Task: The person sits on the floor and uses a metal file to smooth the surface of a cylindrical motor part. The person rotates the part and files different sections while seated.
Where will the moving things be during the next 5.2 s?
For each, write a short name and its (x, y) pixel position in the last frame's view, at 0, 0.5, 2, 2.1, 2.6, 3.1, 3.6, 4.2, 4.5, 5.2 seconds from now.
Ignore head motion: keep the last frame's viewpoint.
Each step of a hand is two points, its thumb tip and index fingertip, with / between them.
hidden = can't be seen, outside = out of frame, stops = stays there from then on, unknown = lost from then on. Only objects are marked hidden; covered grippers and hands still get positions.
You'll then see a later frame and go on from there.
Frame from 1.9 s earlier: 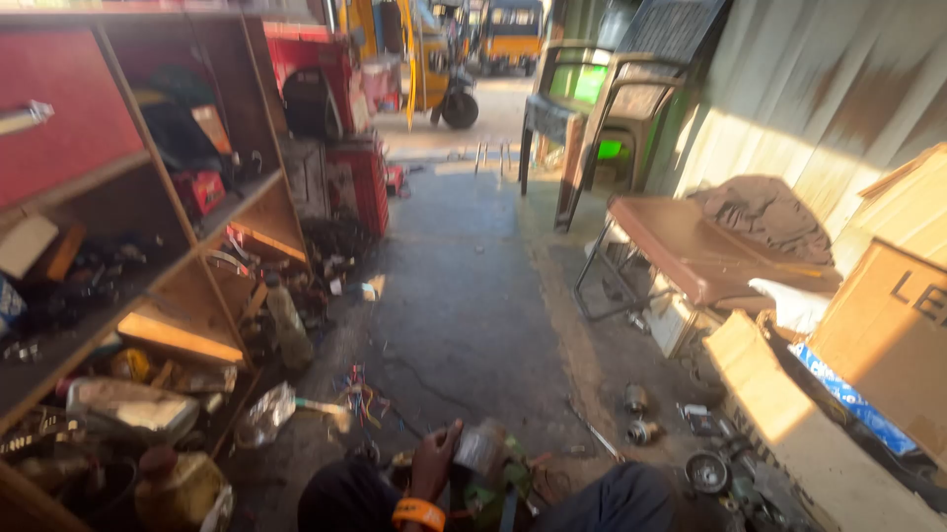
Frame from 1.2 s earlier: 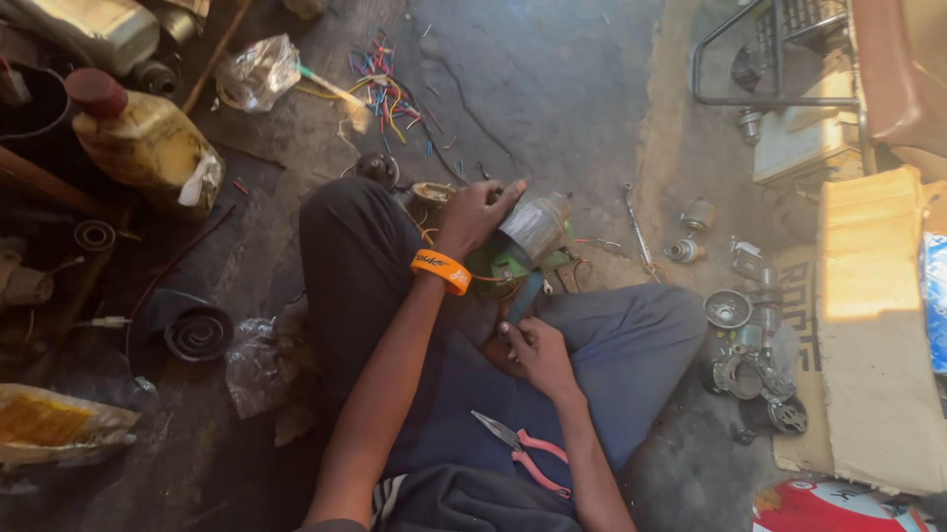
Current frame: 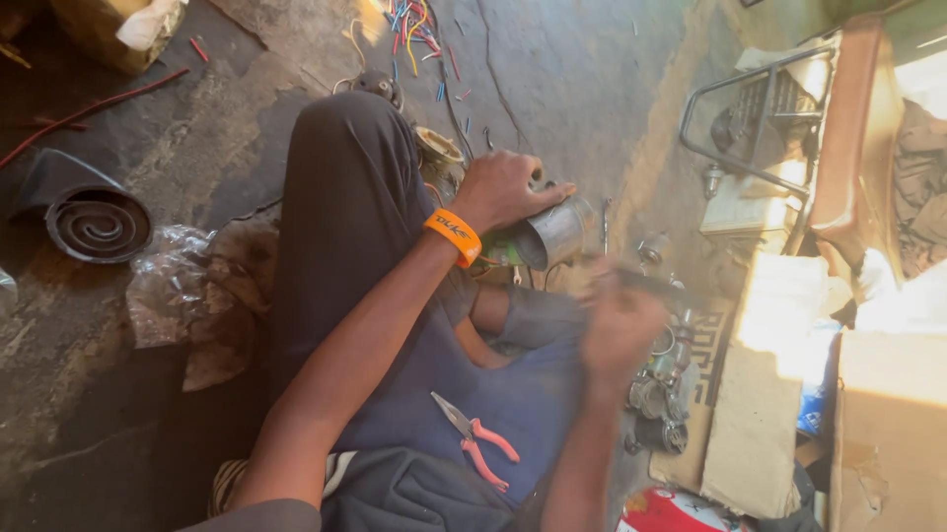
cylindrical metal motor housing: (552, 232) (554, 233) (560, 232) (560, 230) (559, 214) (553, 214) (558, 226) (578, 242) (580, 237) (582, 223)
flat dark metal file: (639, 284) (603, 266) (644, 242) (632, 253) (634, 232) (509, 296) (508, 288) (508, 293) (504, 296) (640, 302)
left hand: (568, 188)/(526, 181) (569, 192)/(521, 186) (573, 198)/(523, 196) (572, 196)/(523, 193) (574, 186)/(528, 178) (570, 180)/(532, 172) (571, 198)/(537, 172) (577, 219)/(569, 179) (571, 206)/(570, 172) (570, 220)/(573, 183)
right hand: (602, 262)/(589, 282) (579, 245)/(578, 231) (600, 237)/(596, 230) (590, 243)/(589, 234) (595, 229)/(591, 237) (472, 307)/(469, 309) (471, 308)/(466, 305) (475, 314)/(470, 312) (470, 321)/(466, 317) (593, 295)/(593, 291)

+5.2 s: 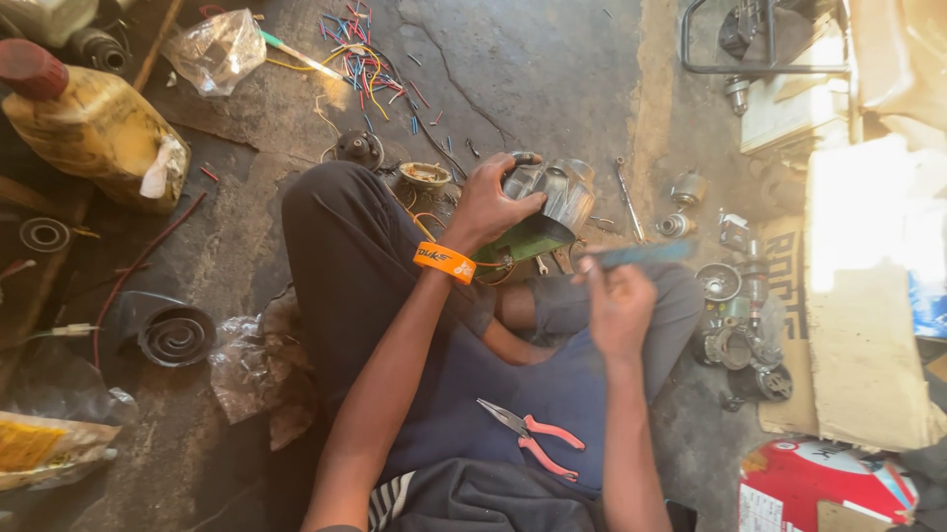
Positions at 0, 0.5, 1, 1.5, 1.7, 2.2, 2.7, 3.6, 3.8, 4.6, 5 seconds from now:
flat dark metal file: (636, 256) (627, 174) (618, 161) (602, 151) (600, 138) (589, 133) (599, 135) (629, 135) (628, 127) (611, 141) (611, 135)
left hand: (541, 198)/(535, 162) (553, 214)/(541, 142) (559, 212)/(550, 142) (557, 220)/(555, 143) (556, 219)/(553, 149) (558, 219)/(551, 159) (559, 216)/(548, 151) (555, 216)/(544, 150) (556, 216)/(544, 147) (549, 216)/(538, 140) (548, 218)/(539, 144)
right hand: (587, 263)/(587, 258) (598, 200)/(607, 204) (598, 183)/(605, 181) (597, 184)/(610, 174) (598, 179)/(608, 169) (595, 178)/(604, 172) (593, 181)/(600, 173) (598, 175)/(599, 166) (596, 172)/(597, 161) (585, 175)/(587, 171) (587, 180)/(591, 172)

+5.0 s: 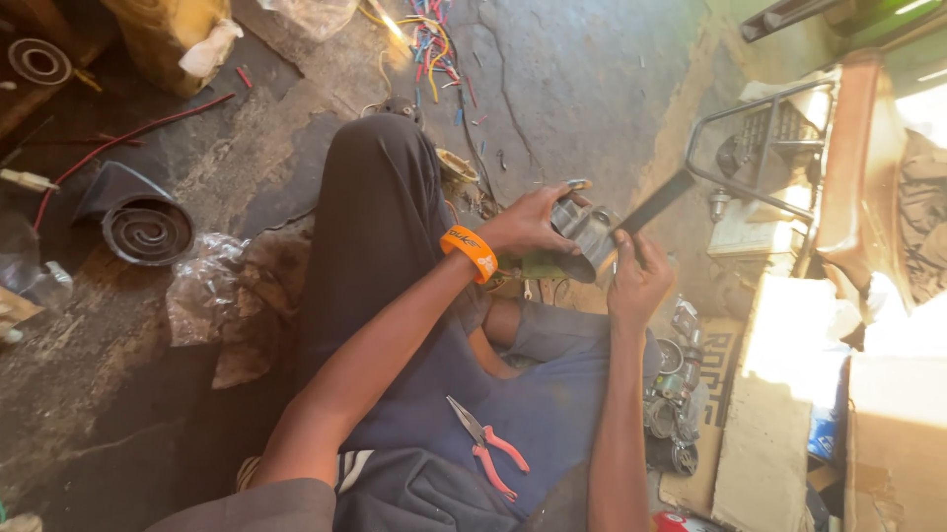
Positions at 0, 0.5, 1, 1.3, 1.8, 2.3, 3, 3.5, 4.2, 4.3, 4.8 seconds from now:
cylindrical metal motor housing: (586, 236) (590, 234) (589, 234) (587, 233) (586, 231) (575, 225) (574, 229) (561, 216) (573, 238) stops
flat dark metal file: (656, 202) (657, 205) (654, 205) (652, 203) (660, 199) (616, 231) (593, 307) (583, 315) (584, 312) (595, 317) (660, 263)
left hand: (576, 255)/(587, 186) (580, 252)/(589, 180) (578, 254)/(587, 195) (577, 255)/(587, 188) (579, 250)/(585, 182) (570, 252)/(579, 180) (558, 215)/(546, 170) (541, 201)/(533, 183) (553, 220)/(559, 194) stops
right hand: (621, 234)/(625, 228) (625, 234)/(630, 225) (624, 234)/(628, 226) (626, 236)/(628, 230) (626, 232)/(631, 225) (599, 265)/(612, 255) (552, 314)/(563, 311) (546, 314)/(553, 309) (548, 312)/(554, 307) (558, 312)/(566, 304) (623, 261)/(628, 252)

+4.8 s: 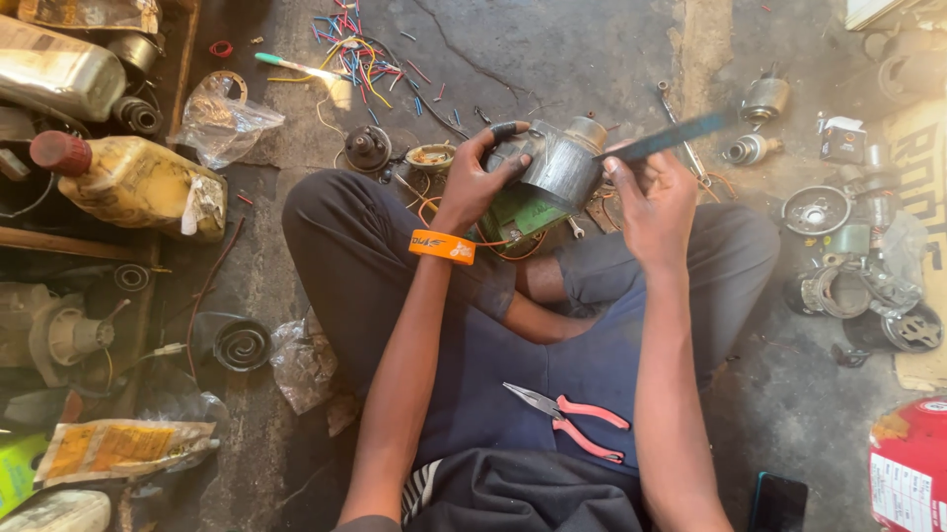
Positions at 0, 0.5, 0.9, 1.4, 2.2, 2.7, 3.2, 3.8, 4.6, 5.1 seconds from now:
cylindrical metal motor housing: (564, 163) (561, 157) (563, 156) (558, 161) (562, 165) (566, 156) (564, 148) (569, 157) (577, 154) (578, 150)
flat dark metal file: (661, 139) (648, 143) (650, 128) (639, 129) (652, 141) (677, 160) (671, 115) (634, 140) (631, 127) (634, 138)
left hand: (526, 161)/(527, 129) (547, 159)/(511, 149) (581, 203)/(520, 125) (565, 175)/(520, 124) (567, 177)/(522, 130) (598, 202)/(534, 121) (579, 197)/(531, 141) (587, 197)/(538, 118) (583, 199)/(550, 131) (588, 195)/(551, 148)
right hand: (612, 162)/(616, 149) (606, 174)/(605, 160) (607, 157)/(612, 144) (603, 167)/(606, 159) (611, 169)/(610, 161) (622, 170)/(624, 163) (621, 158)/(623, 153) (604, 169)/(621, 177) (599, 170)/(614, 174) (600, 171)/(610, 177)

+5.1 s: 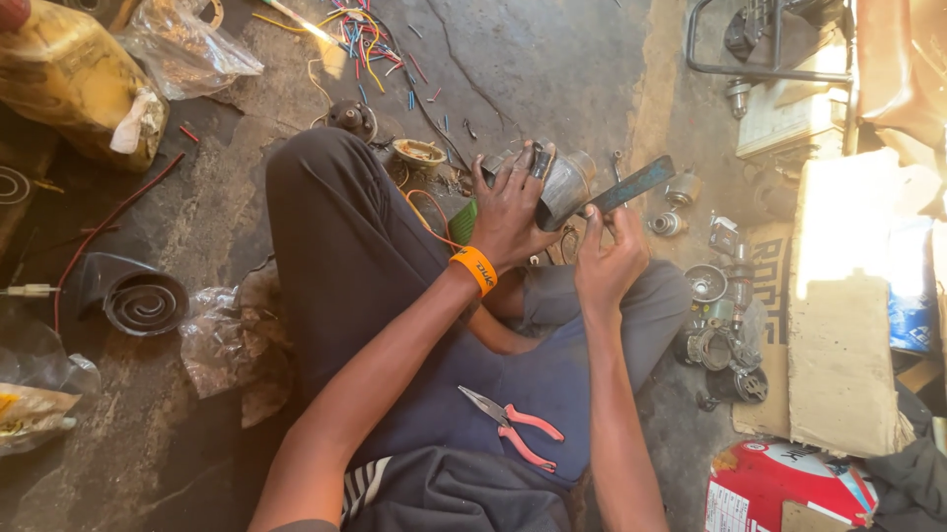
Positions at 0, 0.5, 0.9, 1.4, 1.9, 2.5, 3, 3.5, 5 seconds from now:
flat dark metal file: (627, 188) (636, 197) (642, 199) (635, 198) (629, 208) (620, 214) (624, 190) (622, 175) (612, 190)
left hand: (562, 228)/(539, 178) (565, 230)/(542, 150) (565, 228)/(541, 151) (566, 227)/(539, 149) (567, 221)/(538, 146) stops
right hand: (593, 208)/(598, 216) (597, 207)/(601, 214) (598, 210)/(599, 216) (591, 208)/(595, 213) (590, 204)/(592, 207) (586, 211)/(593, 202) (584, 206)/(587, 209) (588, 201)/(595, 206) (571, 213)/(575, 208)

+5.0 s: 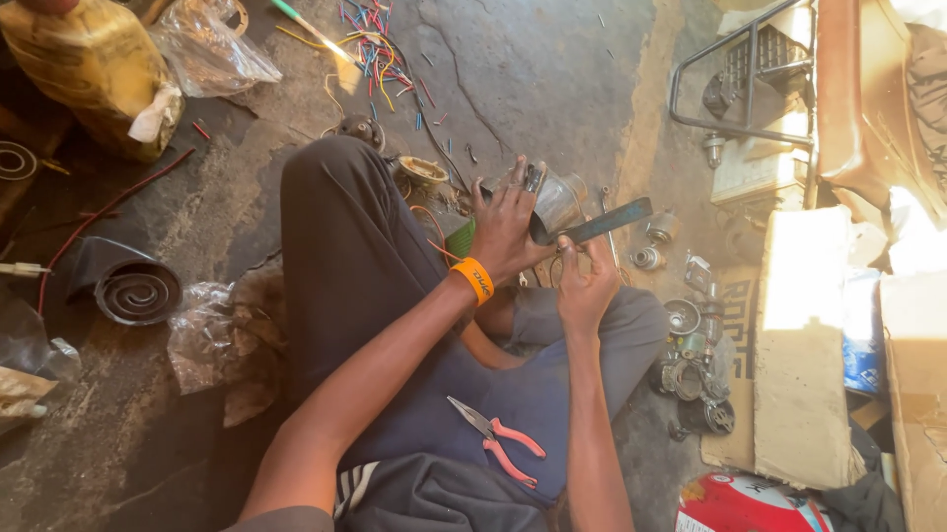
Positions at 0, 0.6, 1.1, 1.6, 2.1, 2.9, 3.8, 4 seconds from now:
flat dark metal file: (605, 222) (605, 230) (613, 228) (602, 224) (603, 218) (600, 212) (593, 218) (591, 209)
right hand: (567, 241)/(570, 237) (564, 237)/(572, 225) (567, 238)/(583, 222) (565, 237)/(578, 222) (563, 231)/(571, 221) (561, 229)/(564, 232) stops

